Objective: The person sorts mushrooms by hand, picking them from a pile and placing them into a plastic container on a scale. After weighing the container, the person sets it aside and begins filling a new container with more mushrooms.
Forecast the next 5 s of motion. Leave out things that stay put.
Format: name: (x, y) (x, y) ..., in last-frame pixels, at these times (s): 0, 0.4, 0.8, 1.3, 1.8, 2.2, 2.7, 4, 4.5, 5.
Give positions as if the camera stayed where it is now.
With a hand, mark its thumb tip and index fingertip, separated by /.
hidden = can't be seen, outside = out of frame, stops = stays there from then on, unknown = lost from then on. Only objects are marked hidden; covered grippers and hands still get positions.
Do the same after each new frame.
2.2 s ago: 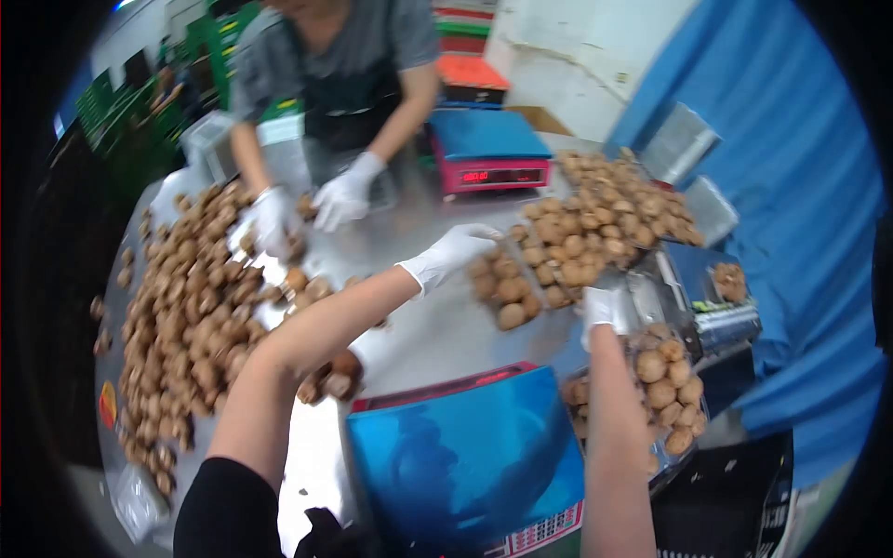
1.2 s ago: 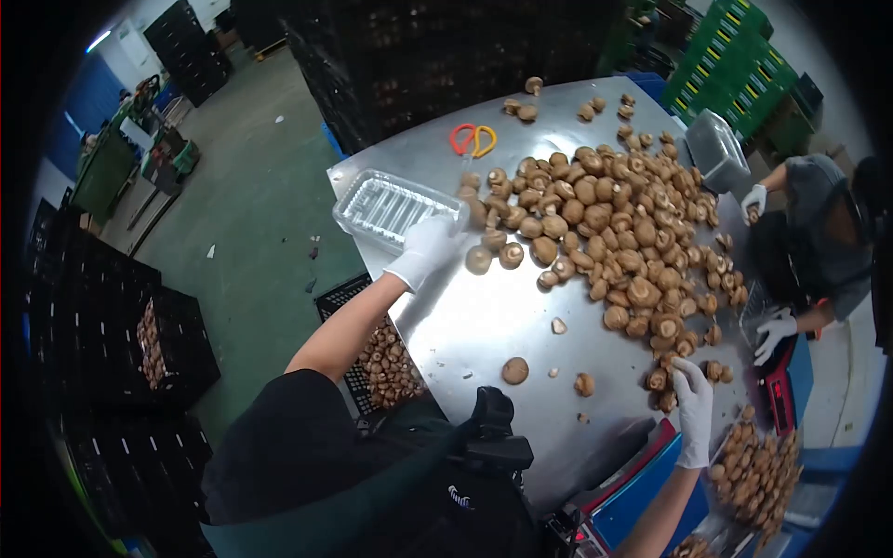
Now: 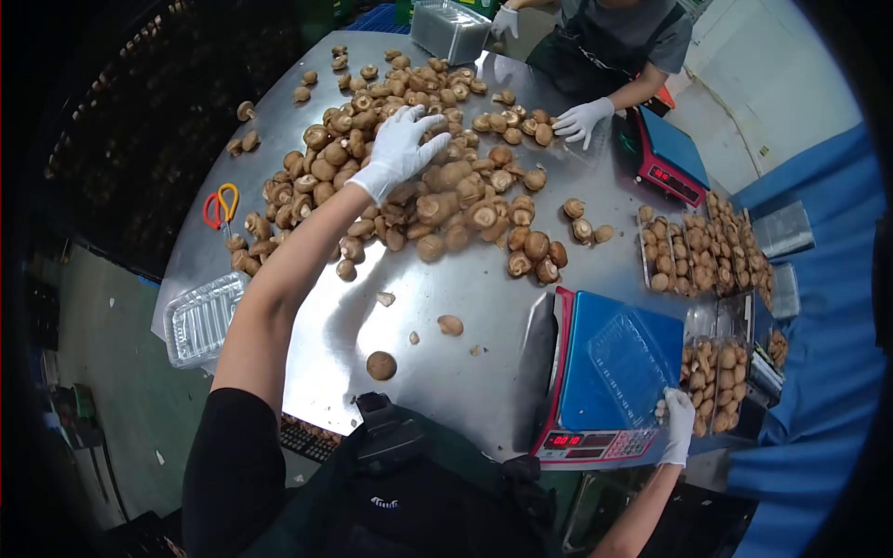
brown mushroom: hidden hidden hidden hidden hidden hidden hidden (314, 261) (292, 374) hidden
left hand: (446, 140)/(437, 119) (451, 186)/(438, 164) (428, 303)/(420, 271) (383, 367)/(396, 320) (365, 339)/(357, 295) (294, 311)/(283, 279) (355, 343)/(346, 302) (325, 268)/(326, 257) (301, 386)/(300, 378) (382, 274)/(387, 250)
right hand: (671, 391)/(668, 389) (640, 296)/(656, 268) (425, 188)/(447, 157) (404, 313)/(406, 277) (559, 254)/(563, 240) (432, 296)/(421, 260) (395, 258)/(408, 241) (430, 263)/(447, 224) (407, 272)/(415, 243) (415, 265)/(417, 229)

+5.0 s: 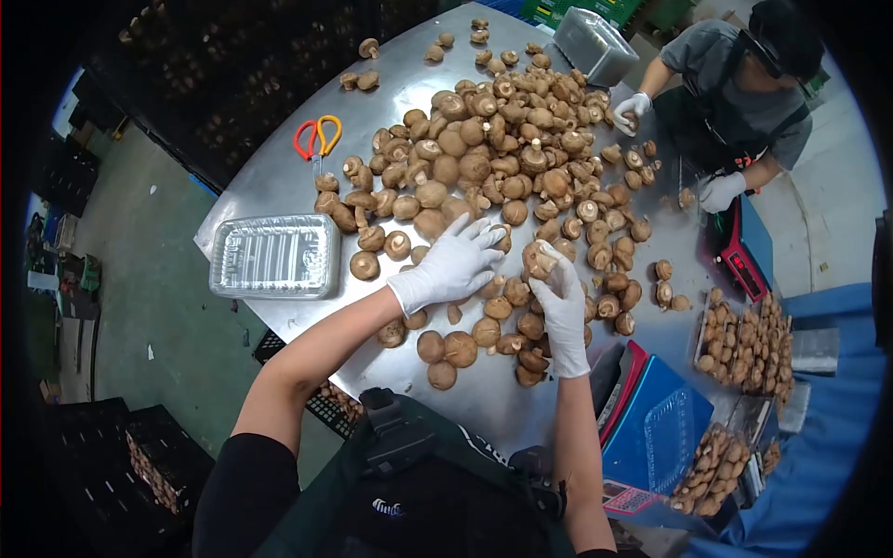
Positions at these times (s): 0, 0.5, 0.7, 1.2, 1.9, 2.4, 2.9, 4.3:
brown mushroom: (540, 259) (622, 284) (615, 288) hidden hidden hidden hidden hidden
brown mushroom: hidden (443, 321) (351, 365) hidden hidden hidden hidden hidden
brown mushroom: hidden hidden hidden hidden hidden (565, 336) (532, 331) hidden
left hand: (488, 275)/(499, 252) (452, 317)/(470, 314) (359, 377)/(365, 370) (504, 321)/(530, 291) (548, 326)/(567, 296) (558, 357)/(585, 319) (527, 350)/(544, 311) (529, 331)/(545, 294)
right hand: (531, 282)/(543, 247) (614, 283)/(642, 263) (606, 298)/(631, 273) (542, 331)/(571, 299) (598, 349)/(609, 336) (572, 343)/(576, 335) (564, 358)/(556, 351) (524, 372)/(561, 340)

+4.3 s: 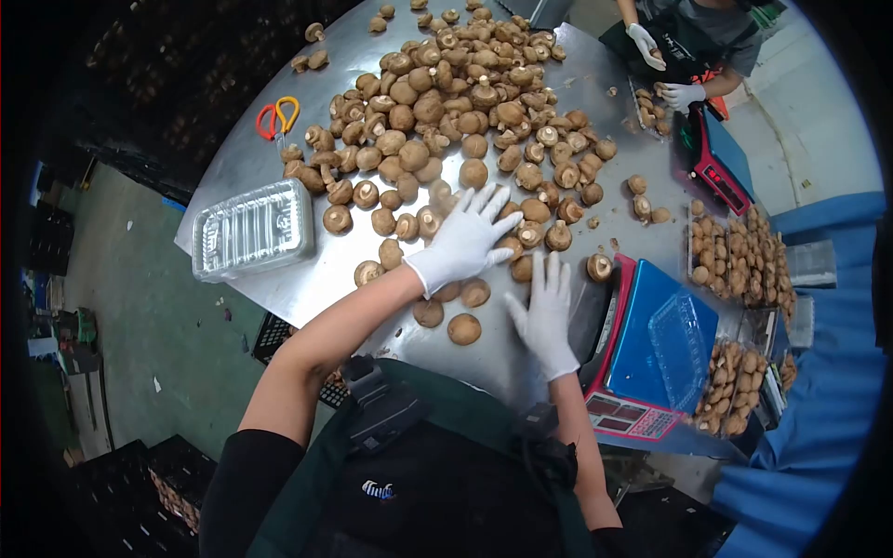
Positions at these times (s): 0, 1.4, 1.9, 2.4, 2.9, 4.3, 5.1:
left hand: (508, 252)/(517, 213) (454, 110)/(443, 95) (447, 244)/(443, 195) (423, 167)/(416, 124) (414, 187)/(406, 140) (407, 40)/(409, 46) (496, 83)/(498, 67)
right hand: (511, 296)/(543, 256) (422, 76)/(430, 78) (500, 176)/(513, 155) (459, 155)/(469, 116) (467, 182)/(478, 154) (544, 109)/(553, 88) (493, 137)/(493, 113)

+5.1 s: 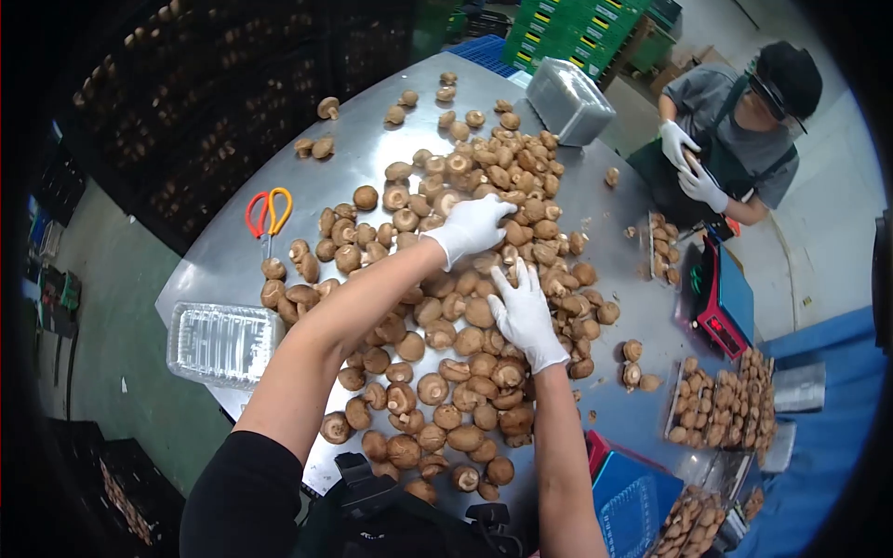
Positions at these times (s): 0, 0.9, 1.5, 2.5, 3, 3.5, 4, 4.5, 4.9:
brown mushroom: hidden hidden hidden hidden hidden hidden (382, 364) (278, 478) hidden
left hand: (504, 231)/(511, 209) (513, 203)/(508, 191) (503, 213)/(495, 224) (375, 353)/(379, 324) (441, 359)/(481, 320) (407, 406)/(419, 375) (379, 375)/(389, 347) (286, 487)/(292, 482) (268, 462)/(266, 445)
right hand: (488, 299)/(495, 267) (525, 284)/(536, 264) (512, 268)/(550, 231) (496, 350)/(501, 330) (481, 387)/(487, 368) (456, 263)/(459, 247) (423, 336)/(419, 298) (395, 358)/(392, 319) (390, 366)/(395, 321)

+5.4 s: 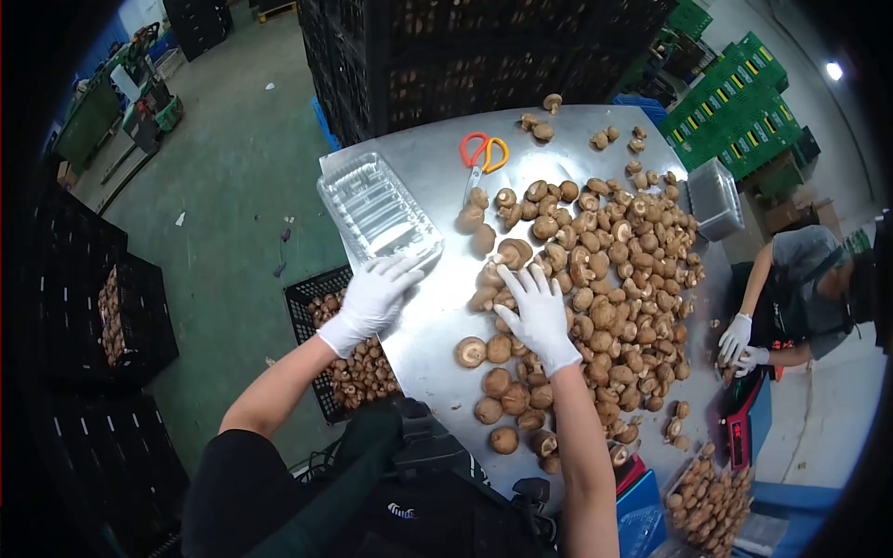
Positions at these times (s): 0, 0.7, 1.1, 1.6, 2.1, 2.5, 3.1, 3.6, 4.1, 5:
large brown mushroom: hidden (506, 254) (501, 257) (544, 314) (518, 364) (520, 357) hidden hidden hidden hidden
left hand: (411, 289)/(418, 274) (497, 247)/(504, 224) (491, 248)/(499, 230) (533, 317)/(548, 280) (520, 356)/(532, 353) (502, 327)/(525, 355) (495, 269)/(483, 260) (482, 232)/(483, 216) (594, 349)/(609, 323) (576, 365)/(596, 351)
right hand: (499, 307)/(504, 267) (553, 352)/(577, 320) (569, 351)/(595, 324) (549, 348)/(574, 319) (541, 363)/(530, 368) (535, 365)/(528, 357) (574, 380)/(574, 369) (553, 397)/(589, 373) (597, 376)/(619, 359) (624, 360)/(644, 342)

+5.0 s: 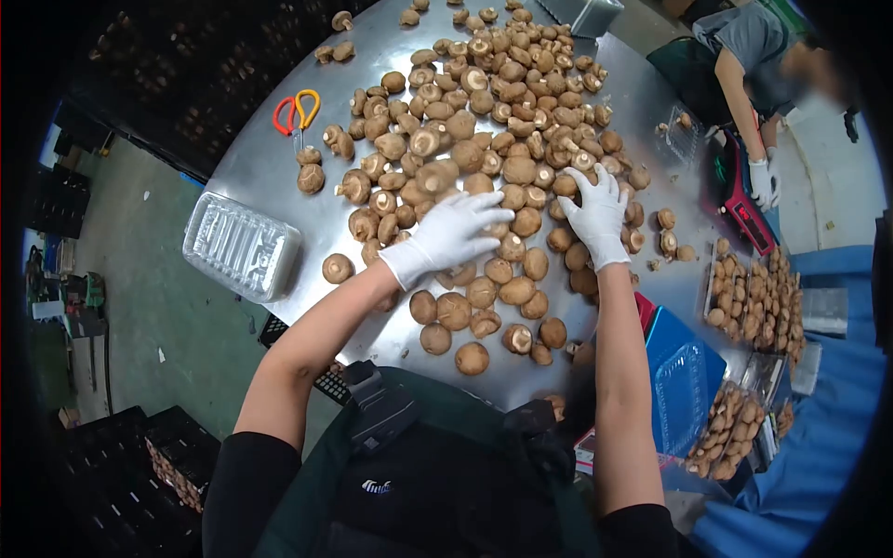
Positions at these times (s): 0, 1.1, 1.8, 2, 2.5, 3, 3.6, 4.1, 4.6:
brown mushroom: hidden hidden hidden hidden hidden hidden (491, 312) (349, 377) hidden
left hand: (494, 242)/(507, 215) (463, 268)/(461, 248) (420, 322)/(433, 315) (429, 324)/(445, 337) (473, 329)/(474, 332) (518, 312)/(523, 274) (511, 326)/(523, 281) (353, 398)/(370, 366) (417, 383)/(431, 347)
right hand: (557, 203)/(569, 172) (499, 294)/(521, 263) (537, 378)/(573, 356) (524, 398)/(550, 375) (592, 315)/(608, 300) (595, 294)/(618, 283) (592, 306)/(597, 287) (549, 362)/(560, 352) (460, 382)/(469, 357)

